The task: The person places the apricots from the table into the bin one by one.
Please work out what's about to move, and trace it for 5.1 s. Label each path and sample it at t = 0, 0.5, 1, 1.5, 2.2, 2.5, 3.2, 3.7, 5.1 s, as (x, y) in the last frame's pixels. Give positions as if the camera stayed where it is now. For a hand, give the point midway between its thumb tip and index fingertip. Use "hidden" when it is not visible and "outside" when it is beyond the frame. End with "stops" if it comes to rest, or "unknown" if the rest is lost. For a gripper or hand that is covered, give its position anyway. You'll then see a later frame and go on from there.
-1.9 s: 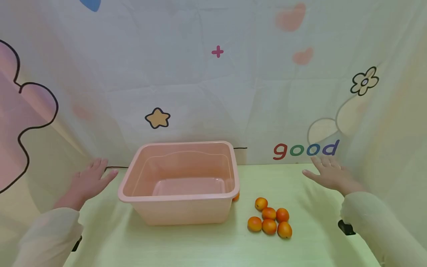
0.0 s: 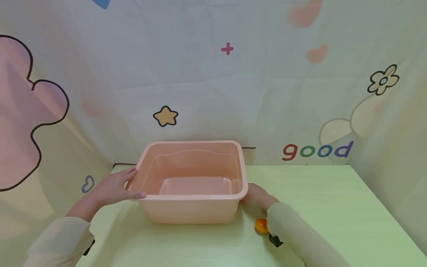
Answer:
red-orange apricot: (249, 191) (255, 181) (259, 161) (236, 151) (208, 156) (203, 163) (205, 170) (208, 193) (208, 193)
right hand: (236, 189) (252, 179) (256, 162) (237, 153) (214, 158) (208, 162) (215, 167) (209, 171) (258, 170)

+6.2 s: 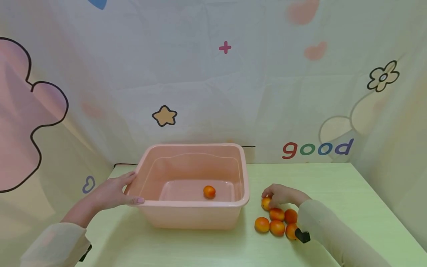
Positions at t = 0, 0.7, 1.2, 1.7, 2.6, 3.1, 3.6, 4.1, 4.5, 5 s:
yellow-orange apricot: (267, 203) (268, 194) (269, 173) (253, 154) (213, 155) (201, 161) (197, 175) (196, 187) hidden hidden
right hand: (264, 199) (264, 191) (266, 171) (253, 155) (215, 155) (203, 161) (201, 173) (198, 181) (197, 176) (209, 161)

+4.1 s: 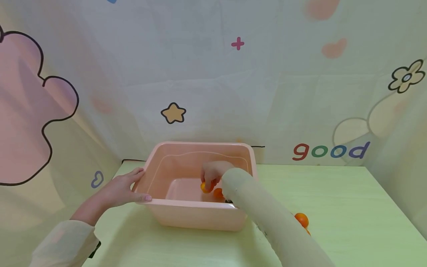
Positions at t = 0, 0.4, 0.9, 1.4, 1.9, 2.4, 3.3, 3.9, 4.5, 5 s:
yellow-orange apricot: (205, 187) hidden hidden hidden (172, 195) stops
orange apricot: (287, 219) (287, 219) (287, 219) (287, 219) (287, 219) (287, 219) (284, 208) (284, 189) (272, 164) (255, 155)
right hand: (206, 180) (205, 176) (218, 160) (248, 158) (269, 181) (278, 205) (280, 204) (279, 185) (270, 163) (255, 155)

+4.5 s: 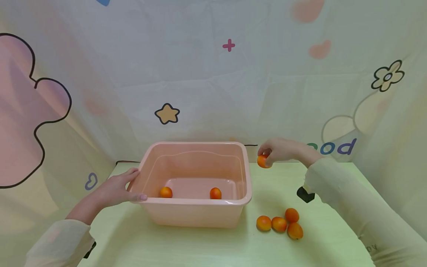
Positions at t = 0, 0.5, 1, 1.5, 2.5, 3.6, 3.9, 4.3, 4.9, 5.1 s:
orange apricot: (264, 161) (247, 153) (229, 150) (215, 155) hidden (186, 197) hidden hidden hidden hidden
right hand: (261, 161) (247, 153) (230, 150) (216, 153) unknown

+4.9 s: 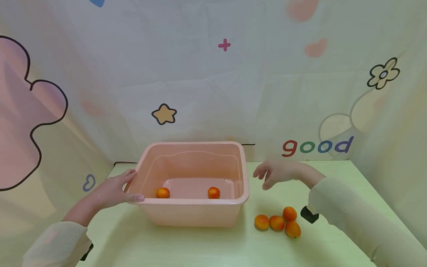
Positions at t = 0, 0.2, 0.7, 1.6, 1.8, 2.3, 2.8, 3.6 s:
yellow-orange apricot: (262, 222) (262, 222) (262, 222) (260, 212) (261, 205) (262, 182) (249, 165) (220, 158)
right hand: (256, 180) (257, 191) (257, 211) (259, 210) (260, 203) (261, 183) (248, 166) (224, 158)

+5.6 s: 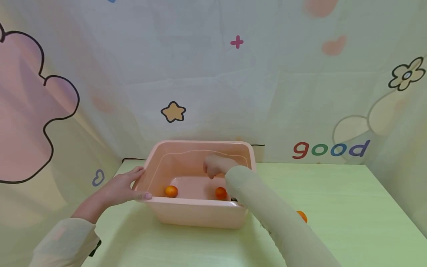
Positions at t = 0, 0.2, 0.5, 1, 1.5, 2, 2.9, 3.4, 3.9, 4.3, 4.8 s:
red-orange apricot: (302, 217) (302, 217) (302, 217) (302, 217) (302, 217) (302, 217) (300, 218) (298, 204) (290, 185) (281, 173) (266, 161)
right hand: (211, 168) (209, 169) (212, 164) (238, 154) (271, 168) (285, 193) (292, 212) (291, 200) (283, 181) (275, 170) (263, 161)

